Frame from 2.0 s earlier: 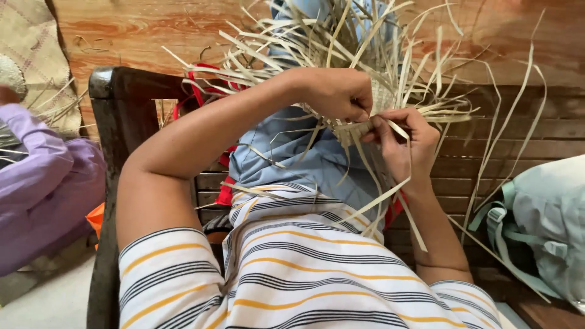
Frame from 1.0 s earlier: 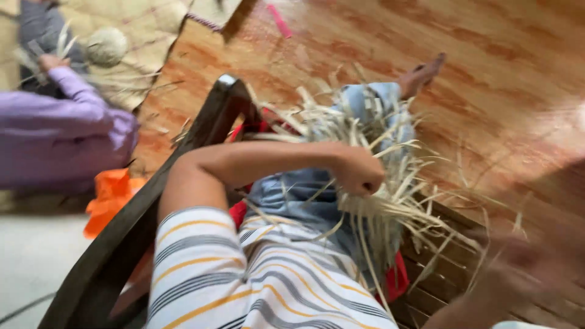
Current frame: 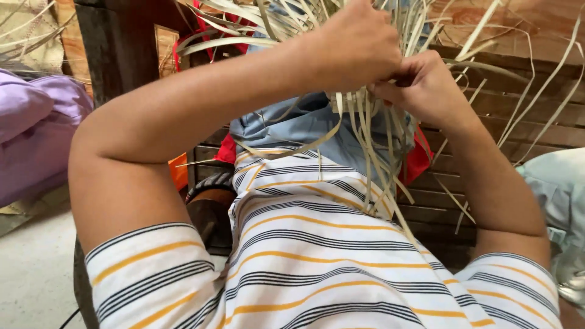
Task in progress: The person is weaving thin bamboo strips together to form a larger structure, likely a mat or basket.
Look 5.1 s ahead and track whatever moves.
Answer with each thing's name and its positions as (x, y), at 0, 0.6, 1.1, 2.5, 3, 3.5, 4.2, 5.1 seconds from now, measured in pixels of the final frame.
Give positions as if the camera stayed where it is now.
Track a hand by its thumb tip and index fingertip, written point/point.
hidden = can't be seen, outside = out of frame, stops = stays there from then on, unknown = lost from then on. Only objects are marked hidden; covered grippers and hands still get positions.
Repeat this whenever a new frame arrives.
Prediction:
partly woven bamboo basket: (361, 46) (361, 53) (360, 32) (350, 18) (355, 22) (360, 27) (358, 15) (363, 16)
left hand: (380, 75)/(367, 66) (369, 105)/(368, 114) (376, 113)/(388, 113) (361, 63)/(374, 51) (381, 72)/(403, 58) (323, 183)/(372, 189) (371, 40)/(359, 54) (361, 84)/(372, 83)
right hand: (370, 88)/(379, 100) (361, 93)/(358, 96) (382, 64)/(375, 70) (363, 75)/(362, 65) (372, 69)/(372, 76) (371, 56)/(373, 62) (372, 67)/(377, 44) (363, 68)/(364, 63)

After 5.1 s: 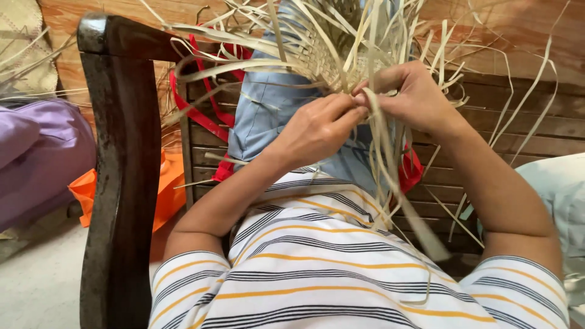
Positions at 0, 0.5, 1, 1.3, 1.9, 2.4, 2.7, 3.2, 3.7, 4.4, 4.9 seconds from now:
partly woven bamboo basket: (352, 55) (345, 54) (353, 52) (350, 50) (364, 52) (386, 58) (384, 54) (353, 41) (359, 40) (369, 49) (376, 56)
left hand: (353, 117)/(363, 116) (366, 106)/(363, 101) (354, 74)/(347, 74) (347, 141)/(350, 148) (368, 108)/(374, 84) (367, 84)/(366, 82) (367, 90)/(363, 85) (369, 50)/(363, 48) (352, 89)/(342, 76) (499, 81)/(512, 95) (363, 81)/(348, 81)
right hand: (354, 101)/(355, 96) (361, 106)/(352, 93) (353, 101)/(350, 95) (354, 103)/(356, 102) (352, 114)/(384, 61) (362, 140)/(388, 113) (360, 95)/(402, 82) (359, 100)/(364, 89) (357, 97)/(359, 86) (352, 110)/(363, 101) (363, 96)/(360, 93)

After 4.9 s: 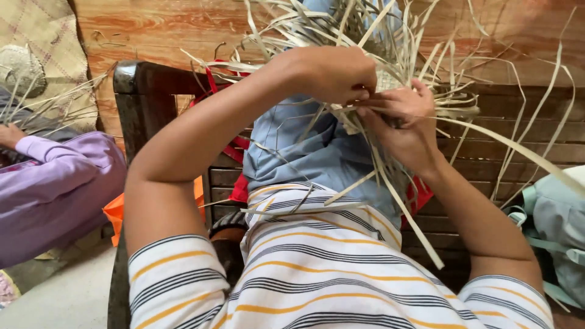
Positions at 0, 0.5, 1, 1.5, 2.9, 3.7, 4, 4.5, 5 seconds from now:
partly woven bamboo basket: (370, 73) (378, 67) (379, 66) (370, 64) (373, 65) (366, 67) (366, 65) (364, 61) (355, 63)
left hand: (361, 97)/(347, 98) (357, 90)/(350, 91) (358, 87)/(351, 93) (361, 99)/(353, 99) (368, 110)/(367, 111) (376, 121)/(375, 117) (365, 119)/(367, 116) (362, 116)/(364, 107) (359, 107)/(365, 105)
right hand: (360, 110)/(357, 107) (381, 92)/(383, 94) outside/(568, 131) (365, 104)/(368, 96) (372, 103)/(369, 103) (374, 105)/(374, 107) stops

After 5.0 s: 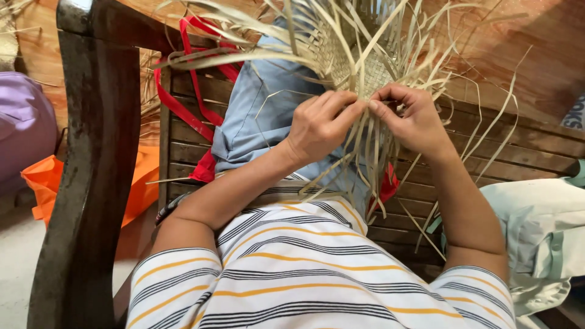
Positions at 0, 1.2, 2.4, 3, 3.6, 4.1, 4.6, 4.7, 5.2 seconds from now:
partly woven bamboo basket: (358, 57) (371, 67) (371, 63) (373, 62) (378, 62) (374, 57) (374, 54) (374, 54) (387, 65)
left hand: (358, 105)/(364, 104) (358, 65)/(353, 68) (359, 110)/(365, 107) (373, 113)/(377, 108) (389, 90)/(361, 72) (378, 124)/(374, 127) (378, 118)/(376, 110) (378, 117)/(382, 109) (378, 92)/(368, 93)
right hand: (368, 103)/(368, 104) (361, 113)/(358, 108) (368, 113)/(366, 109) (375, 106)/(376, 89) (368, 106)/(366, 103) (371, 95)/(377, 107) (370, 102)/(373, 97) (375, 100)/(378, 85) (366, 118)/(366, 109)

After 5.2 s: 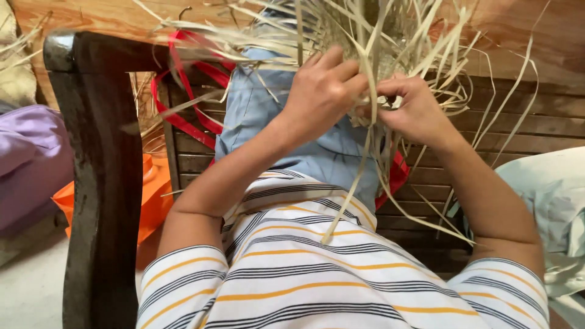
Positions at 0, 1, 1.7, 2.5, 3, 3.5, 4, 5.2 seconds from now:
partly woven bamboo basket: (370, 55) (387, 51) (372, 64) (378, 67) (371, 60) (368, 55) (371, 57) (355, 61)
left hand: (363, 84)/(352, 87) (373, 78)/(413, 49) (375, 87)/(394, 56) (343, 89)/(340, 100) (388, 179)/(372, 147) (364, 100)/(361, 90) (351, 99)/(352, 98) (357, 116)/(357, 113)
right hand: (356, 112)/(354, 103) (359, 111)/(430, 31) (371, 131)/(379, 103) (362, 121)/(375, 96) (351, 104)/(357, 98) (365, 100)/(369, 98) (370, 94)/(374, 97) (354, 107)/(357, 71)

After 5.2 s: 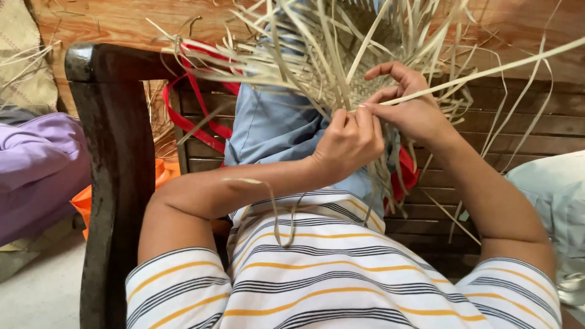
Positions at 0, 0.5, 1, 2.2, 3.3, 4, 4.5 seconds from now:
partly woven bamboo basket: (361, 66) (355, 78) (358, 60) (365, 55) (362, 45) (361, 46) (362, 58)
left hand: (364, 119)/(364, 117) (347, 131)/(349, 123) (353, 106)/(360, 103) (372, 146)/(379, 128) (363, 80)/(359, 84) (358, 95)/(359, 92) (369, 117)/(372, 116)
right hand: (361, 111)/(363, 76) (363, 122)/(359, 116) (368, 102)/(370, 99) (366, 95)/(366, 97) (368, 91)/(366, 96) (364, 96)/(365, 98) (367, 103)/(370, 108)

